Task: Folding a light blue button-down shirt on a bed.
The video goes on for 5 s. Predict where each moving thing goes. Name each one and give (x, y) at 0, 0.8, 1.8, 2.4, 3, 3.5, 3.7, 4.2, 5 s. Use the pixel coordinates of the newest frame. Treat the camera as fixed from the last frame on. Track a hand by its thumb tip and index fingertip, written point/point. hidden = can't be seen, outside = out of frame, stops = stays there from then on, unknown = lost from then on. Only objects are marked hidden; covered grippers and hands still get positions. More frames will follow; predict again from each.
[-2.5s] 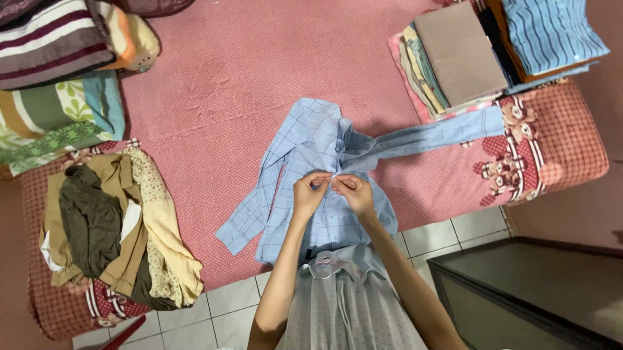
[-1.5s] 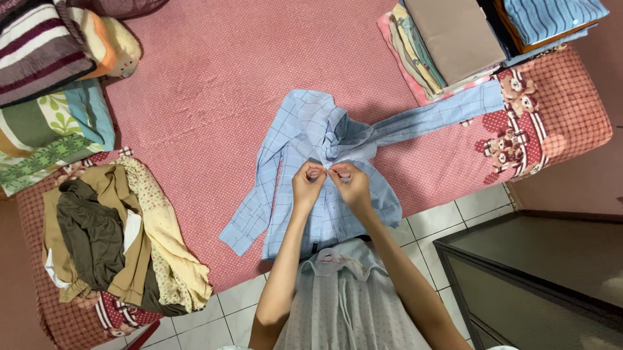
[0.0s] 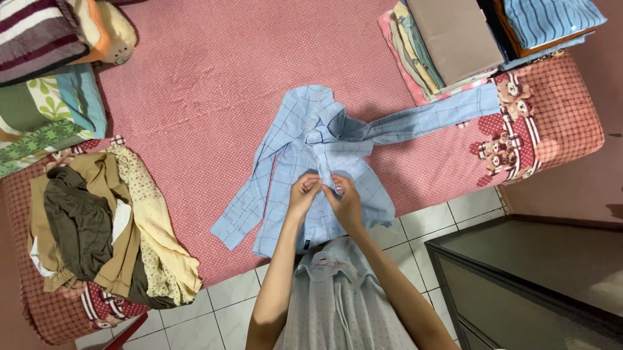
light blue checked button-down shirt: (321, 167) (324, 167) (326, 169) (333, 172) stops
left hand: (321, 181)/(322, 179) (324, 182)/(323, 178) (331, 179)/(330, 176) (334, 180)/(334, 180) (339, 186)/(336, 186) (349, 193)/(342, 187) (352, 192)/(345, 187) (344, 190)/(342, 186) (342, 201)/(346, 200)
right hand: (324, 187)/(333, 178) (332, 182)/(332, 180) (336, 182)/(337, 178) (345, 184)/(347, 180) (350, 190)/(353, 187) (352, 184)/(347, 183) (353, 182)/(348, 182) (352, 188)/(349, 187) (348, 206)/(352, 194)

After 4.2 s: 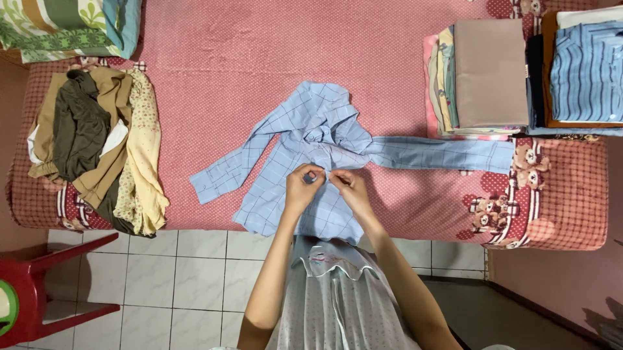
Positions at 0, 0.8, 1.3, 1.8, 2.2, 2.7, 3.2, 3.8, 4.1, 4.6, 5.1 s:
light blue checked button-down shirt: (314, 158) (315, 159) (312, 158) (313, 156) (310, 154) (307, 153) (305, 152) (304, 148) stops
left hand: (322, 174)/(321, 169) (320, 186)/(324, 187) (307, 180)/(307, 179) (312, 184)/(312, 174) (305, 179)/(307, 173) (304, 173)/(306, 166) (301, 171)/(302, 167) stops
right hand: (332, 176)/(330, 174) (321, 190)/(329, 181) (325, 189)/(325, 183) (323, 188)/(323, 184) (314, 180)/(317, 177) (315, 177)/(315, 173) (307, 174)/(308, 171) (305, 168)/(310, 165) (305, 167)/(309, 165) (314, 169)/(314, 168) (312, 171)/(312, 169)

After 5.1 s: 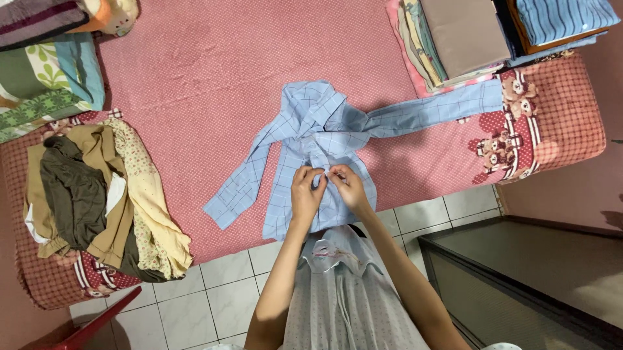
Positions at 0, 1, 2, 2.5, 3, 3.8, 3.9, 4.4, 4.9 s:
light blue checked button-down shirt: (317, 155) (324, 153) (332, 159) (328, 164) (326, 164) stops
left hand: (324, 177)/(321, 171) (319, 181)/(319, 161) (320, 189)/(328, 168) (330, 199)/(326, 195) (346, 205)/(343, 202) (335, 198)/(332, 196) (340, 199)/(337, 197) (343, 196)/(343, 194) (339, 193)/(339, 191)
right hand: (331, 174)/(330, 172) (332, 189)/(339, 185) (342, 197)/(333, 195) (345, 200)/(341, 201) (350, 197)/(345, 195) (360, 193)/(358, 191) (360, 192)/(358, 190) (354, 200)/(356, 194) (353, 197)/(347, 191)

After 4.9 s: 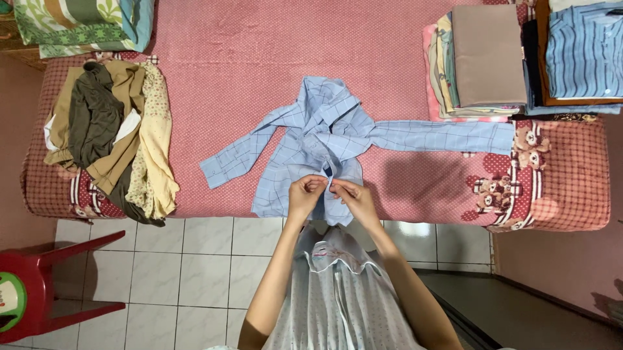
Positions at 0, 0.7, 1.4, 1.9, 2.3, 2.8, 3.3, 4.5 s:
left hand: (325, 182)/(327, 180) (328, 184)/(329, 182) (339, 191)/(334, 185) (333, 188)/(331, 183) (329, 190)/(329, 188) (328, 198)/(326, 185) (321, 203)/(320, 195) (308, 192)/(308, 186)
right hand: (337, 188)/(333, 182) (333, 187)/(338, 186) (344, 185)/(343, 184) (343, 186)/(340, 185) (337, 192)/(336, 189) (343, 187)/(336, 184) (323, 204)/(326, 199) (338, 206)/(331, 199)

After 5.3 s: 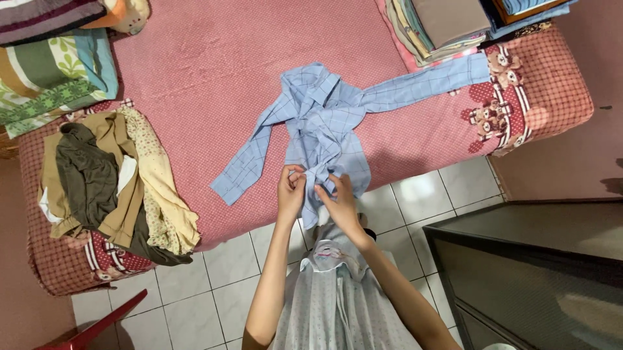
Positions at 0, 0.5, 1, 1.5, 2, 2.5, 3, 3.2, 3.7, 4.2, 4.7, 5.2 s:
left hand: (303, 175)/(301, 170) (299, 176)/(299, 173) (324, 182)/(317, 176) (317, 182)/(315, 179) (316, 181)/(315, 178) (321, 181)/(320, 176) (324, 179)/(324, 174) (324, 178)/(324, 174) (325, 184)/(327, 180) (327, 185)/(327, 183) (333, 189)/(325, 181) (341, 190)/(337, 183)
right hand: (316, 189)/(326, 176) (327, 178)/(329, 178) (327, 179)/(324, 182) (332, 183)/(332, 176) (332, 185)/(329, 183) (329, 183)/(332, 180) (333, 182)/(334, 178) (335, 183)/(335, 180) (330, 185)/(333, 183) (331, 184)/(335, 184) (338, 184)/(337, 183) (348, 183)/(343, 183)

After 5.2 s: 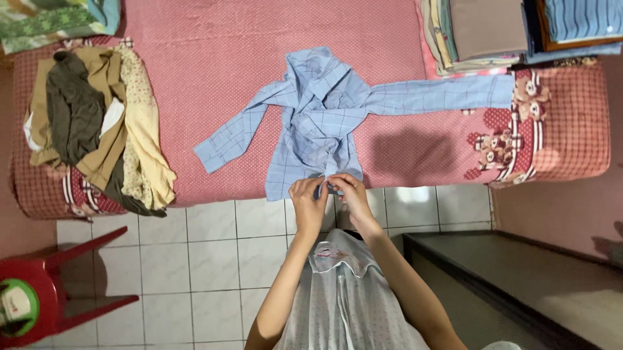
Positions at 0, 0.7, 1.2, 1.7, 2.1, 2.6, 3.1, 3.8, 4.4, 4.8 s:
light blue checked button-down shirt: (319, 122) (321, 132) (320, 128) (328, 135) (336, 155) (337, 128) (332, 42) (332, 39) (333, 53) (334, 53)
left hand: (325, 186)/(322, 178) (333, 193)/(330, 188) (327, 190)/(327, 190) (297, 183)/(296, 179) (278, 135)/(289, 137) (177, 80)/(183, 80) (279, 112)/(274, 94) (282, 112)/(281, 112) (304, 125)/(302, 112) (303, 131)/(303, 123)
right hand: (335, 179)/(330, 178) (340, 188)/(336, 188) (336, 192)/(334, 189) (356, 179)/(353, 175) (387, 146)/(379, 153) (428, 71)/(420, 78) (362, 117)/(378, 102) (389, 127)/(389, 128) (392, 138)/(395, 138) (383, 141)/(396, 132)

